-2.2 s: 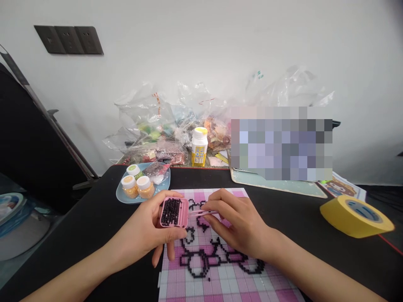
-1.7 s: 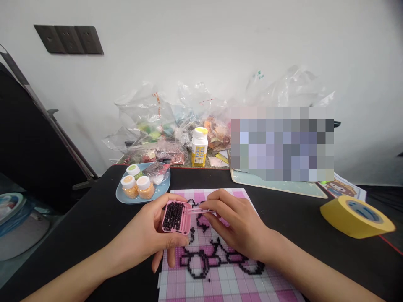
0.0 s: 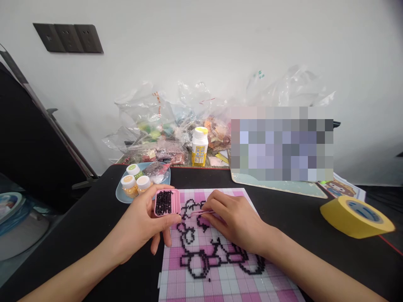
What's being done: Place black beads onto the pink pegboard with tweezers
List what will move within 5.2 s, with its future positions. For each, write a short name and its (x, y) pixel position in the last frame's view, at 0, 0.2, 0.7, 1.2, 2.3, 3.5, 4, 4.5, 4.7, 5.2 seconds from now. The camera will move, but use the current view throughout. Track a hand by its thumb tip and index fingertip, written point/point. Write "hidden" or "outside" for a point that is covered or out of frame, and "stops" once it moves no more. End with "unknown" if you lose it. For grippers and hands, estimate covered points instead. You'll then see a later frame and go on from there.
small pink tray of black beads: (167, 203) (167, 203) (171, 210) (176, 217) (176, 218) (165, 200) (168, 205) (165, 200) (164, 197) (174, 211)
pink tweezers: (203, 212) (203, 212) (199, 207) (198, 204) (199, 206) (204, 211) (205, 211) (206, 204) stops
left hand: (187, 213)/(176, 193) (187, 213)/(176, 194) (190, 223)/(180, 198) (192, 235)/(186, 205) (193, 236)/(187, 205) (184, 211)/(174, 193) (188, 214)/(177, 194) (186, 211)/(177, 191) (187, 212)/(176, 187) (192, 222)/(182, 198)
right hand: (203, 211)/(205, 213) (204, 212)/(204, 213) (208, 209)/(201, 206) (208, 206)/(200, 204) (207, 207)/(201, 206) (208, 211)/(207, 213) (208, 211)/(206, 212) (210, 204)/(207, 205) stops

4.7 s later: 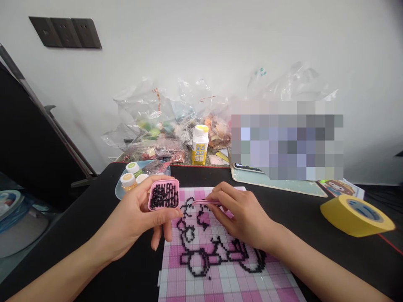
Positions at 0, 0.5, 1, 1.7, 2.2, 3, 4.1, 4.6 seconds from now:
small pink tray of black beads: (164, 195) (174, 209) (171, 205) (170, 201) (177, 210) (179, 213) (166, 196) (166, 197)
pink tweezers: (207, 201) (207, 201) (207, 201) (207, 200) (206, 203) (205, 202) (205, 210) (205, 210)
left hand: (187, 210)/(176, 185) (192, 220)/(182, 196) (192, 220)/(181, 193) (193, 219)/(181, 191) (197, 225)/(187, 196) (198, 228)/(189, 198) (187, 201)/(175, 189) (186, 202)/(176, 189)
right hand: (210, 202)/(207, 203) (210, 201)/(208, 201) (210, 202)/(208, 202) (210, 201)/(208, 200) (211, 204)/(207, 202) (209, 203)/(206, 203) (206, 209)/(208, 211) (206, 210)/(207, 211)

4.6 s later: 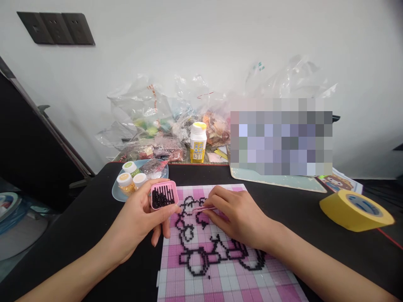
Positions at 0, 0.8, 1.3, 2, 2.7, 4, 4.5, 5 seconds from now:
small pink tray of black beads: (164, 196) (163, 196) (164, 196) (167, 199) (175, 206) (167, 198) stops
left hand: (184, 202)/(174, 189) (184, 203)/(174, 190) (186, 204)/(176, 190) (185, 207)/(176, 190) (190, 217)/(181, 191) (184, 204)/(174, 187) stops
right hand: (205, 209)/(206, 210) (205, 208)/(207, 209) (205, 208)/(205, 209) (207, 203)/(208, 204) (210, 203)/(205, 201) (207, 205)/(208, 207) (203, 208)/(204, 209) (207, 206)/(207, 208)

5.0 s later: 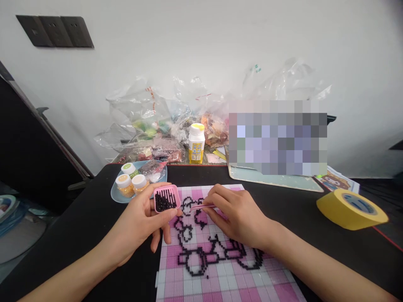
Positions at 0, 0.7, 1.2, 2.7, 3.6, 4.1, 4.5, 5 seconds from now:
small pink tray of black beads: (166, 199) (166, 199) (167, 198) (167, 200) (175, 212) (174, 211) (162, 196) (163, 197)
left hand: (182, 205)/(175, 190) (183, 204)/(175, 190) (184, 205)/(175, 190) (183, 206)/(175, 189) (192, 225)/(184, 198) (191, 223)/(183, 197) (180, 201)/(170, 188) (181, 201)/(172, 188)
right hand: (205, 206)/(206, 208) (204, 206)/(205, 208) (203, 207)/(204, 209) (203, 208)/(203, 209) (205, 205)/(199, 204) (207, 204)/(201, 204) (206, 205)/(205, 208) (204, 207)/(204, 210)

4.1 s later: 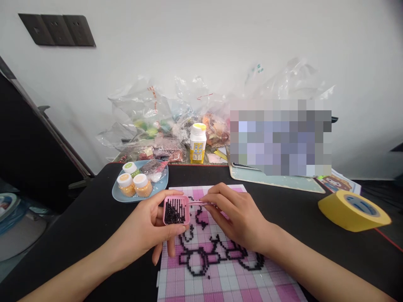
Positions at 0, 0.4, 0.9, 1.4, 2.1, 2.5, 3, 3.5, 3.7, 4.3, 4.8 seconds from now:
small pink tray of black beads: (176, 211) (163, 195) (165, 196) (166, 197) (173, 207) (177, 213) (172, 204) (167, 199) (167, 199) (169, 201) (176, 212)
pink tweezers: (201, 203) (202, 205) (203, 207) (203, 207) (204, 201) (201, 206) (202, 203) (203, 211) (203, 210) (203, 211) (201, 205)
left hand: (193, 223)/(184, 196) (182, 200)/(171, 187) (182, 201)/(173, 188) (183, 202)/(173, 189) (189, 216)/(182, 195) (192, 227)/(185, 199) (188, 212)/(180, 193) (185, 206)/(175, 191) (185, 205)/(175, 189) (186, 208)/(177, 190) (191, 224)/(185, 198)
right hand: (208, 204)/(202, 203) (207, 205)/(206, 208) (206, 207)/(205, 209) (205, 206)/(205, 209) (209, 203)/(203, 200) (205, 207)/(201, 206) (208, 204)/(204, 204) (204, 210)/(206, 212) (204, 210)/(206, 212) (204, 210)/(205, 211) (207, 207)/(204, 206)

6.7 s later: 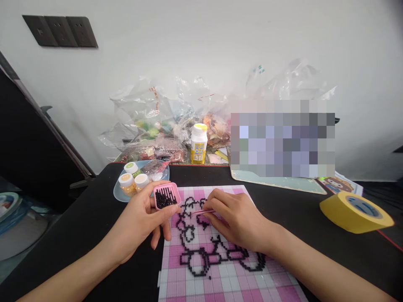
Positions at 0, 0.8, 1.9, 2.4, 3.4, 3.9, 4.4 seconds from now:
small pink tray of black beads: (167, 196) (167, 198) (175, 209) (176, 212) (166, 195) (161, 190) (160, 189)
pink tweezers: (203, 212) (203, 213) (200, 206) (200, 209) (203, 203) (204, 207) (202, 210)
left hand: (183, 203)/(174, 190) (184, 205)/(176, 190) (192, 221)/(185, 196) (192, 225)/(187, 198) (183, 199)/(175, 189) (179, 193)/(169, 183) (177, 191)/(166, 180)
right hand: (205, 212)/(207, 214) (205, 212)/(206, 213) (207, 208)/(201, 206) (206, 209)/(200, 206) (209, 203)/(207, 204) (208, 206)/(207, 208) (206, 211)/(205, 211)

